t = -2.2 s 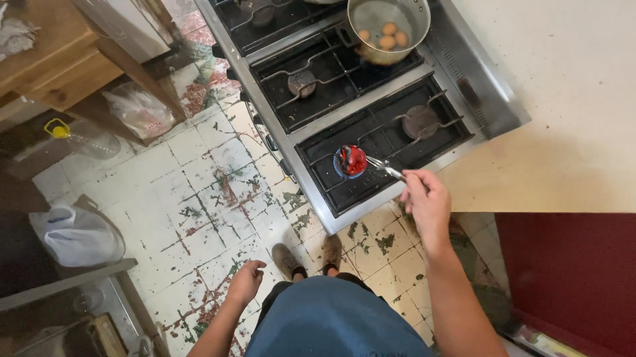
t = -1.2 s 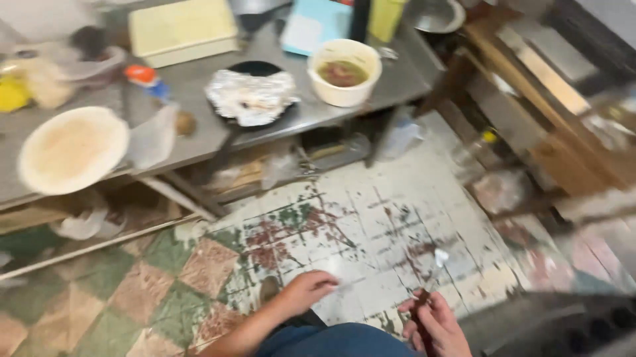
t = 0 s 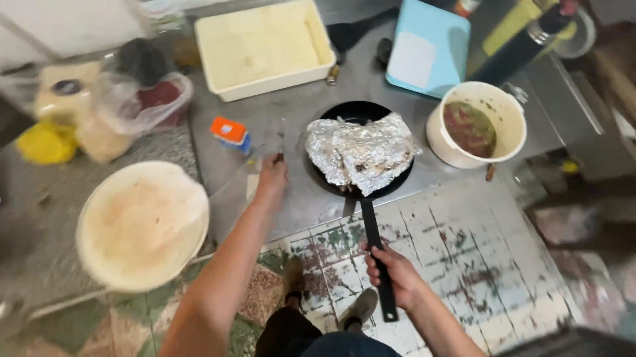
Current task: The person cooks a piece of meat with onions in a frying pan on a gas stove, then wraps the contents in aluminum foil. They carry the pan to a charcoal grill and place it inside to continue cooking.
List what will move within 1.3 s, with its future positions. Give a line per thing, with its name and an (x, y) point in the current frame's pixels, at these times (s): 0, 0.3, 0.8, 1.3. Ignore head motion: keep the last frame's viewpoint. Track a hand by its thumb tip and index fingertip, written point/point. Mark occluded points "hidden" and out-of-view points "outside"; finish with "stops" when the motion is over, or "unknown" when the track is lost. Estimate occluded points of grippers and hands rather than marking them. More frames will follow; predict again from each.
metal fork with dark handle: (280, 149) (277, 127) (273, 120) (273, 120)
black frying pan with foil-covered food: (360, 154) (355, 147) (355, 140) (366, 146)
left hand: (283, 169)/(282, 159) (280, 142)/(282, 139) (340, 230)/(348, 232) (360, 255)/(371, 260)
right hand: (371, 250)/(365, 251) (368, 252)/(366, 252) (359, 264)/(351, 262) (346, 266)/(352, 251)

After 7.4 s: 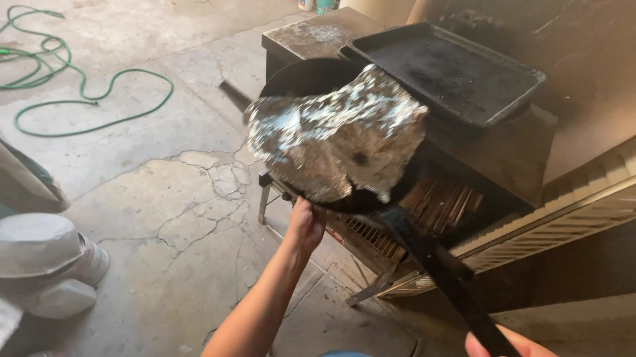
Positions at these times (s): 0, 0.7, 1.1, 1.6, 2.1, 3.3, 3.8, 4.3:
black frying pan with foil-covered food: hidden (282, 172) (324, 135) (330, 104) (328, 98) (330, 107) (320, 94) (320, 94)
black oven door: (333, 216) (311, 249) (294, 235) (300, 234) (300, 230) (299, 235) (300, 230) (314, 191)
grey knitted cloth: hidden (281, 272) (281, 277) (279, 282) (280, 283) (278, 284) (279, 282) (305, 226)
left hand: (320, 192)/(318, 184) (275, 266)/(275, 256) (275, 271)/(276, 260) (274, 272)/(275, 260) (272, 276)/(275, 262) (272, 276)/(276, 260) (274, 271)/(278, 257) (305, 227)/(305, 211)

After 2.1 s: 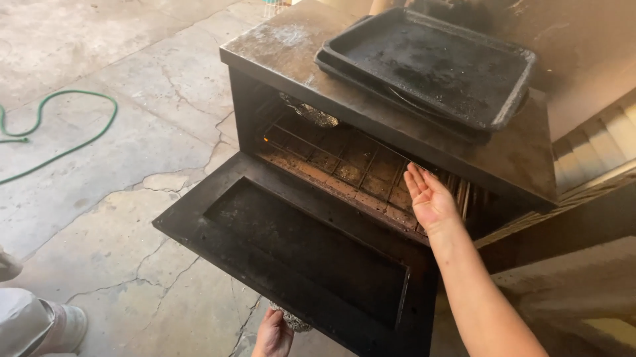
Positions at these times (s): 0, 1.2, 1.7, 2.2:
black oven door: (303, 256) (304, 263) (305, 258) (316, 220)
grey knitted cloth: (293, 319) (293, 324) (295, 323) (315, 263)
left hand: (283, 314)/(283, 297) (285, 316)/(284, 297) (286, 312)/(286, 294) (316, 263)/(311, 245)
right hand: (422, 174)/(425, 173) (404, 145)/(395, 141) (375, 169)/(363, 168) outside

